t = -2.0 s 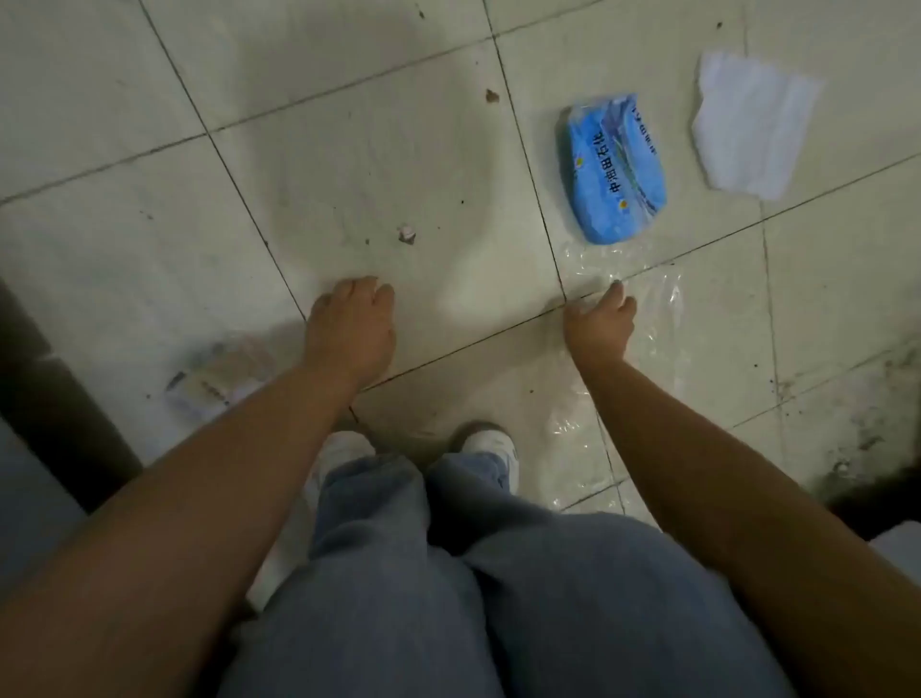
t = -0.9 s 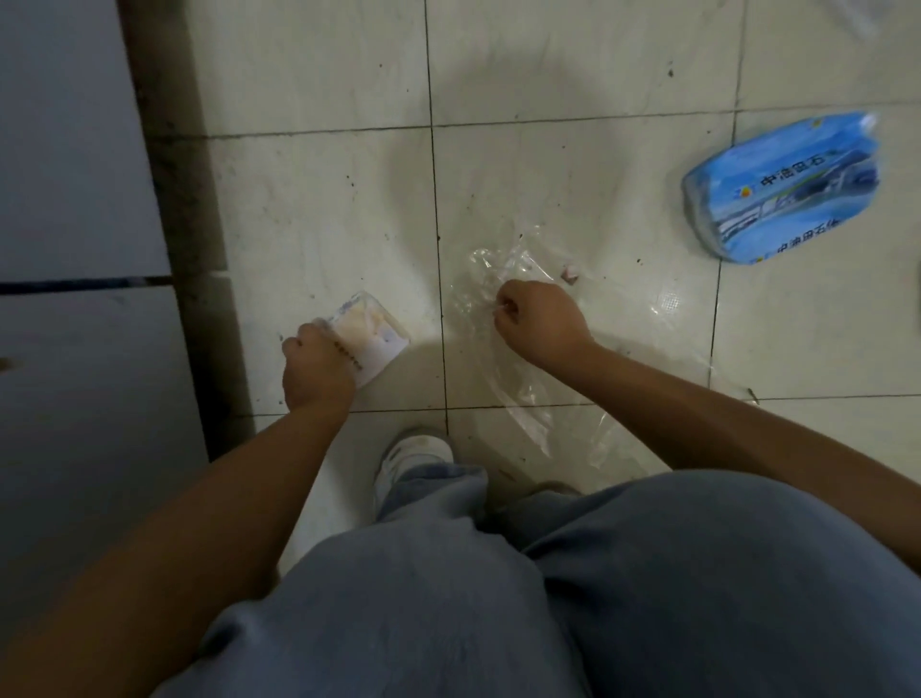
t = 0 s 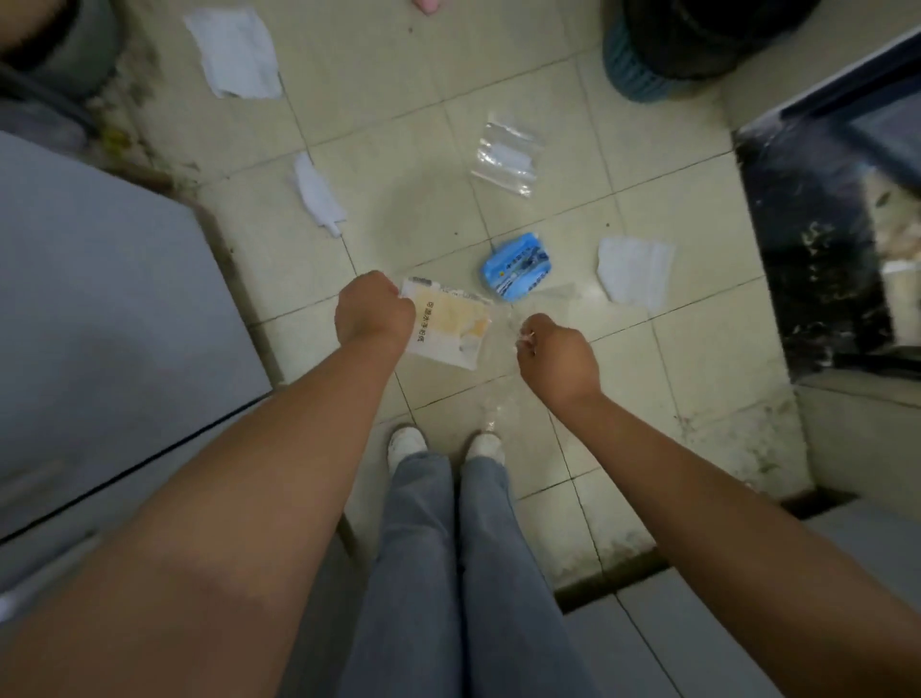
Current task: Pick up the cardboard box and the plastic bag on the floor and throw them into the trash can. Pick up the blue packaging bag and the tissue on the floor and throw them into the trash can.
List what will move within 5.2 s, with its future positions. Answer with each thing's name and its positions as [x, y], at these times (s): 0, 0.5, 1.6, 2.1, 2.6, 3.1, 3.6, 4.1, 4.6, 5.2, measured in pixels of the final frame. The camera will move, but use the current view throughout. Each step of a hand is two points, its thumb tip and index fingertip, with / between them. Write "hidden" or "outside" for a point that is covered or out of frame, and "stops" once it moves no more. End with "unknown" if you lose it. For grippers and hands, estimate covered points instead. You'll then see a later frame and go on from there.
small white and yellow cardboard box: [445, 324] outside outside outside outside [678, 3] stops
thin clear plastic bag: [525, 328] outside outside outside outside outside outside outside hidden hidden
light blue packaging bag: [517, 266] [517, 266] [517, 266] [517, 266] [517, 266] [517, 266] [517, 266] [517, 266] [517, 266] [524, 297]
left hand: [392, 296]/[400, 298] outside outside outside outside outside outside [657, 84]/[655, 38] [518, 268]/[507, 251] [496, 290]/[491, 284]
right hand: [527, 335]/[525, 334] outside outside [677, 20]/[671, 25] [693, 28]/[685, 43] outside outside [802, 152]/[819, 134] [624, 291]/[628, 289] [597, 289]/[604, 288]

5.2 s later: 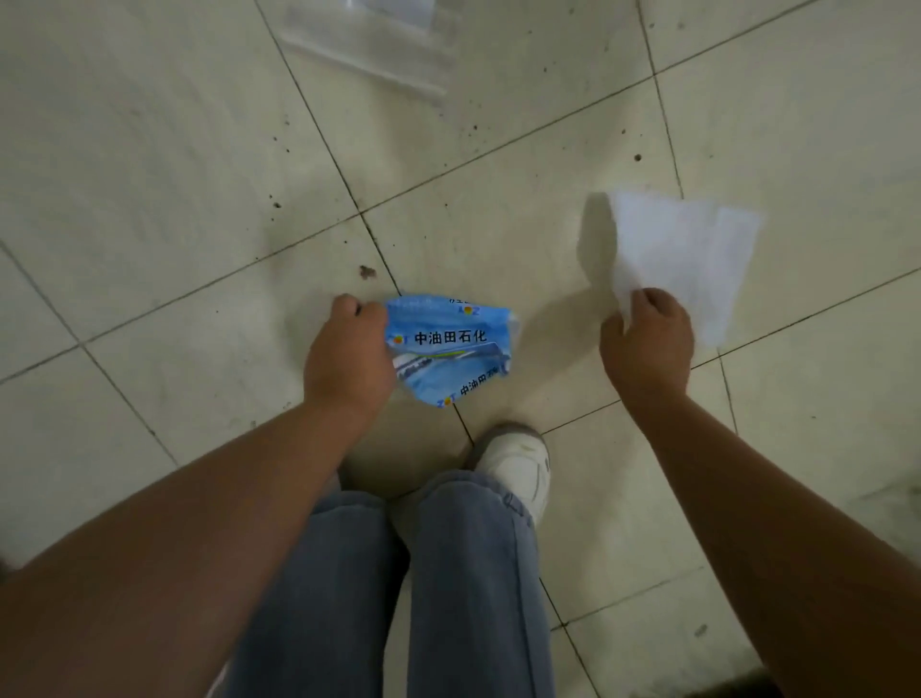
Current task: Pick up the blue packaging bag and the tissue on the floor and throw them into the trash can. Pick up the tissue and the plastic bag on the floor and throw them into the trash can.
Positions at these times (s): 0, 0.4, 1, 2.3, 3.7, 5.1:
light blue packaging bag: [448, 347] [553, 72] hidden hidden hidden hidden
square white tissue: [682, 262] outside hidden hidden hidden hidden
clear zip bag: [374, 36] [374, 36] [374, 36] [374, 36] outside hidden

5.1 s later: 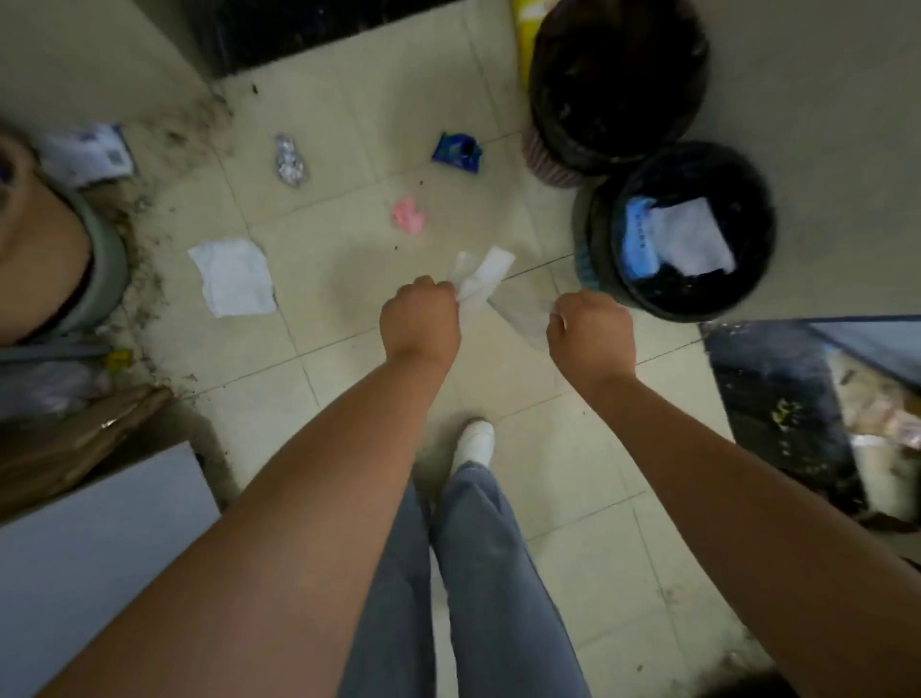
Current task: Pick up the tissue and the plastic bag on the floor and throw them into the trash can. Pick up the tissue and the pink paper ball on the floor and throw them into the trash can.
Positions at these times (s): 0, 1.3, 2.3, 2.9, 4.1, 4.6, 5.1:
clear zip bag: [524, 314] [695, 238] stops
wide white tissue: [233, 278] [233, 278] [233, 278] [236, 265] [695, 199] [656, 220] [656, 220]
pink paper ball: [409, 216] [409, 216] [409, 216] [383, 228] [755, 277] [677, 266] [677, 266]
left hand: [442, 303]/[434, 299] [536, 174]/[502, 127] [260, 260]/[235, 243] [262, 246]/[262, 249] [775, 165]/[771, 161] [656, 217]/[649, 195] [500, 72]/[468, 25]
right hand: [562, 309]/[562, 315] [632, 116]/[626, 91] [347, 229]/[366, 207] [367, 225]/[373, 229] [809, 248]/[791, 248] [726, 257]/[714, 250] [579, 74]/[595, 38]

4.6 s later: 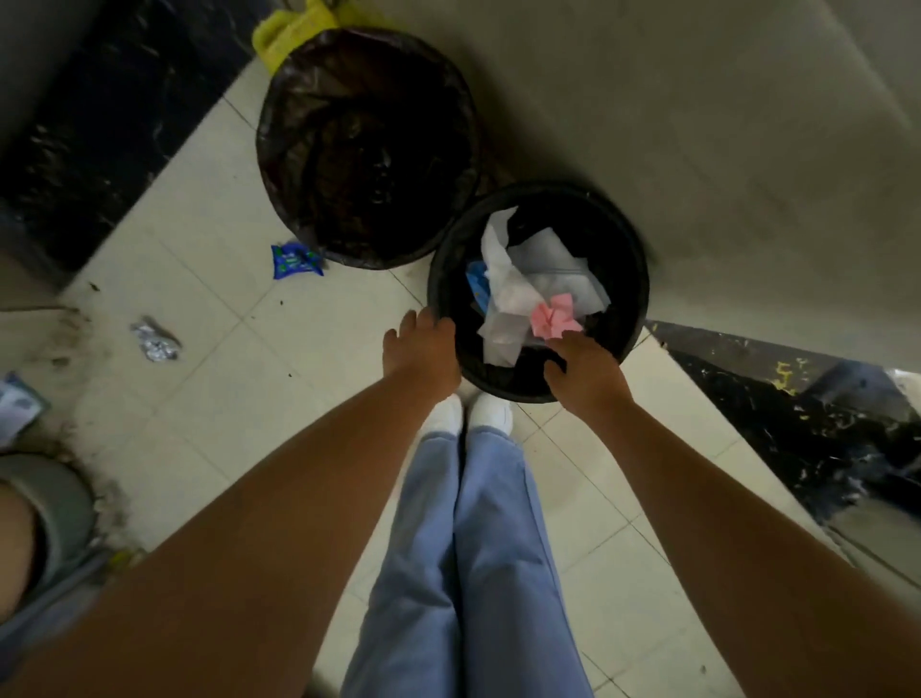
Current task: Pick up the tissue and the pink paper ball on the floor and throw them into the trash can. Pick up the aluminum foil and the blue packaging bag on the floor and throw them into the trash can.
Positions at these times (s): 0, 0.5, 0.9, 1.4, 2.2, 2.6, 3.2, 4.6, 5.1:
crumpled aluminum foil: [155, 341] [155, 341] [155, 341] [155, 341] [144, 325] [73, 267] [450, 288] hidden hidden
small dark blue wrapper: [296, 259] [296, 259] [296, 259] [296, 259] [221, 319] [162, 256] [553, 345] hidden hidden
left hand: [443, 355]/[439, 314] [136, 348]/[82, 306] [5, 408]/outside [127, 367]/[100, 339] [132, 347]/[130, 322] [44, 302]/[35, 249] [434, 317]/[418, 266] unknown
right hand: [548, 364]/[546, 341] [216, 312]/[228, 240] [92, 349]/[112, 297] [236, 312]/[240, 264] [219, 326]/[220, 294] [161, 283]/[148, 263] [559, 381]/[571, 382] unknown

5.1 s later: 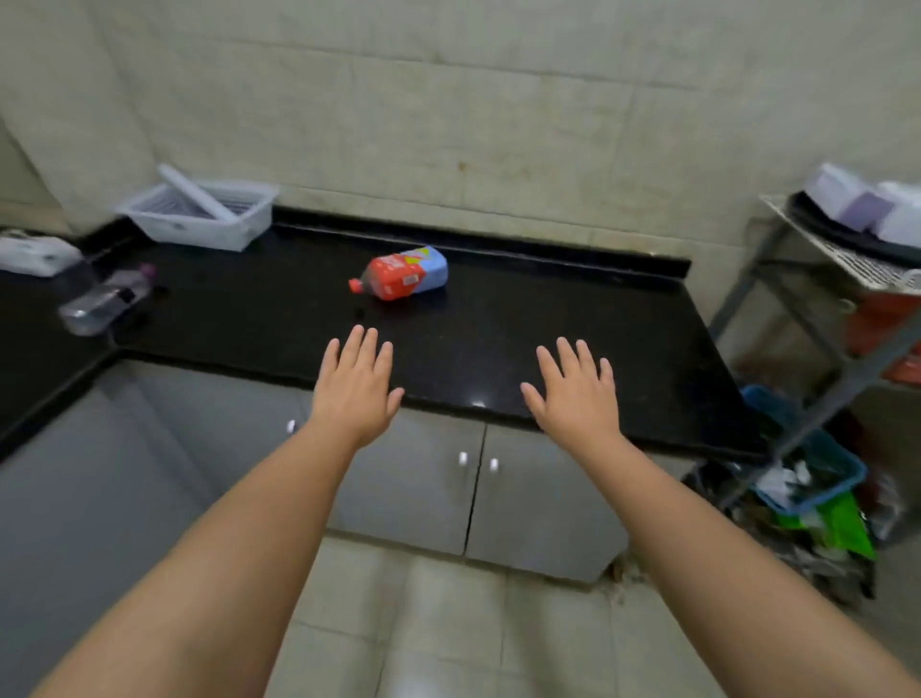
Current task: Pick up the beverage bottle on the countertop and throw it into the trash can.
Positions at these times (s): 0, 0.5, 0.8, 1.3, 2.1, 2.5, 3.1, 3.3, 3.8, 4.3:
red and blue beverage bottle: [403, 273] [403, 273] [417, 289] [337, 290] [325, 293] [503, 428] hidden hidden outside outside
clear bottle with pink cap: [106, 301] [106, 301] [106, 301] [105, 296] [243, 239] [443, 311] outside outside outside outside
left hand: [402, 379]/[385, 330] [249, 301]/[230, 274] [236, 266]/[221, 248] [162, 279]/[149, 252] [231, 251]/[234, 223] [440, 338]/[463, 288] outside outside outside outside
right hand: [524, 382]/[541, 343] [378, 281]/[399, 283] [372, 249]/[395, 245] [282, 271]/[311, 242] [265, 273]/[309, 241] [442, 413]/[531, 375] unknown

